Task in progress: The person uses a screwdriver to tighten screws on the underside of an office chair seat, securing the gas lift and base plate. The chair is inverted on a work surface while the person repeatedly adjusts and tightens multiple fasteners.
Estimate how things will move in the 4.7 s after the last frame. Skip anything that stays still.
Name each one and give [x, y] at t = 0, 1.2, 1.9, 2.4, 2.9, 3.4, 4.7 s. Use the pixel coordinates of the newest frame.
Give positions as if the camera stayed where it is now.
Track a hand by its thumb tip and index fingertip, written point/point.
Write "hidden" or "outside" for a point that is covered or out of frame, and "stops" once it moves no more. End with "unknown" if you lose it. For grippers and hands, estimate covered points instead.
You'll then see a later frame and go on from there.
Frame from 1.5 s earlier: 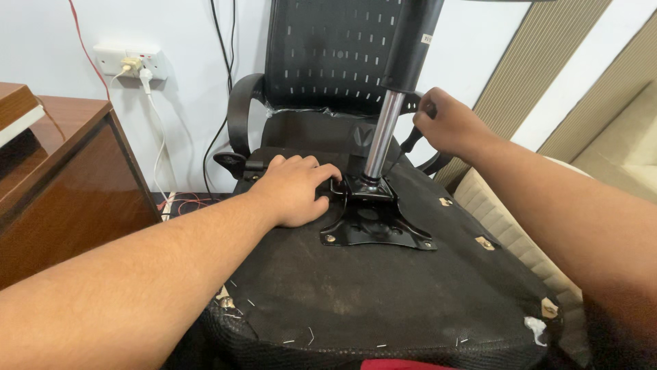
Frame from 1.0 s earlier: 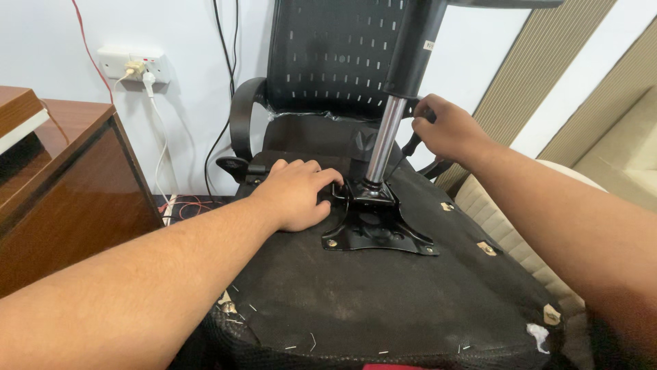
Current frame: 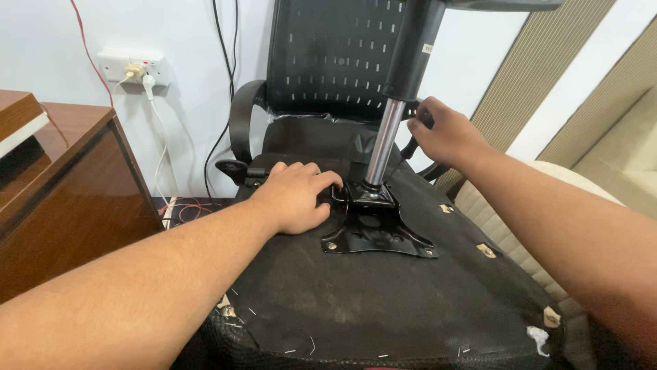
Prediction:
black-handled screwdriver: [412, 147] [408, 148] [467, 166] [489, 207] [505, 231] [498, 241] [439, 253]
left hand: [324, 208]/[337, 186] [324, 207]/[336, 185] [323, 209]/[335, 186] [325, 204]/[336, 185] [362, 262]/[325, 226] [334, 250]/[315, 242] [327, 250]/[284, 239]
right hand: [412, 124]/[421, 120] [411, 132]/[415, 121] [494, 147]/[499, 141] [525, 189]/[526, 182] [551, 209]/[549, 202] [543, 240]/[542, 220] [480, 286]/[500, 249]

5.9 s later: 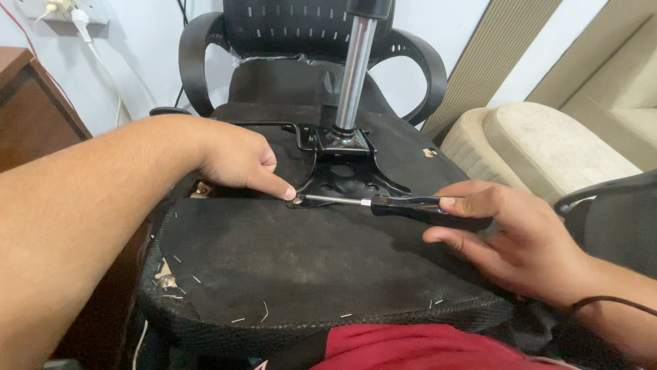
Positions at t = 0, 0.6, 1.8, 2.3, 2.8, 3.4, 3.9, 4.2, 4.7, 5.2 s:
black-handled screwdriver: [400, 208] [399, 209] [386, 173] [384, 169] [384, 168] [384, 167] [385, 167] [381, 168] [376, 173] [385, 173]
left hand: [290, 198]/[247, 194] [290, 199]/[242, 193] [352, 181]/[379, 143] [274, 113]/[289, 106] [276, 159]/[285, 136] [275, 156]/[277, 144] [275, 161]/[276, 147] [278, 151]/[281, 141] [337, 165]/[355, 140] [407, 195]/[395, 162]
right hand: [437, 245]/[458, 208] [437, 247]/[457, 211] [420, 202]/[412, 157] [428, 196]/[423, 149] [424, 193]/[424, 144] [431, 190]/[433, 144] [427, 188]/[432, 143] [423, 188]/[421, 147] [425, 203]/[411, 166] [428, 214]/[402, 153]

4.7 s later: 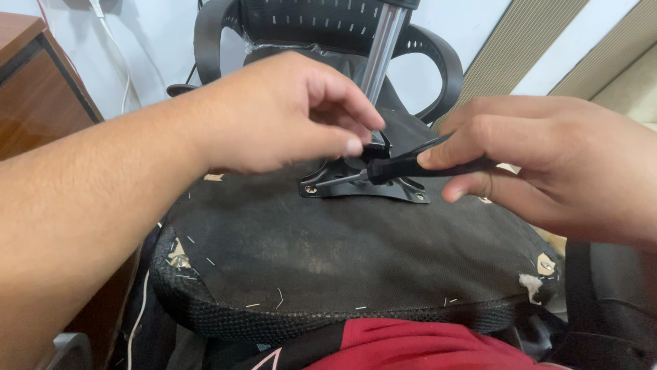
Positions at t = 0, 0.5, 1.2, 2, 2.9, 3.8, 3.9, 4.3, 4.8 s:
black-handled screwdriver: [400, 166] [410, 166] [317, 85] [329, 97] [321, 124] [334, 68] [333, 69] [314, 120] [311, 120]
left hand: [362, 155]/[381, 131] [435, 191]/[423, 156] [351, 49]/outside [371, 28]/outside [358, 36]/[337, 25] [357, 68]/[347, 35] [378, 65]/[338, 56] [333, 41]/[316, 16] [325, 45]/[309, 20]
right hand: [450, 201]/[438, 161] [452, 212]/[429, 148] [387, 208]/[373, 164] [391, 204]/[376, 171] stops

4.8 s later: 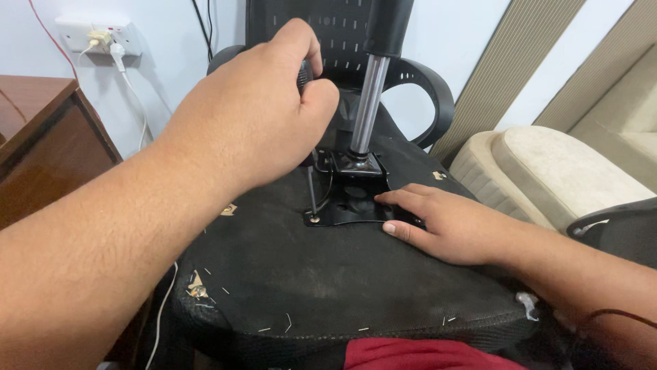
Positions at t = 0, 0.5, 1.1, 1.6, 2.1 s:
left hand: [317, 91]/[303, 70] [327, 93]/[297, 75] [339, 88]/[314, 85] [330, 78]/[294, 96] [345, 96]/[309, 101]

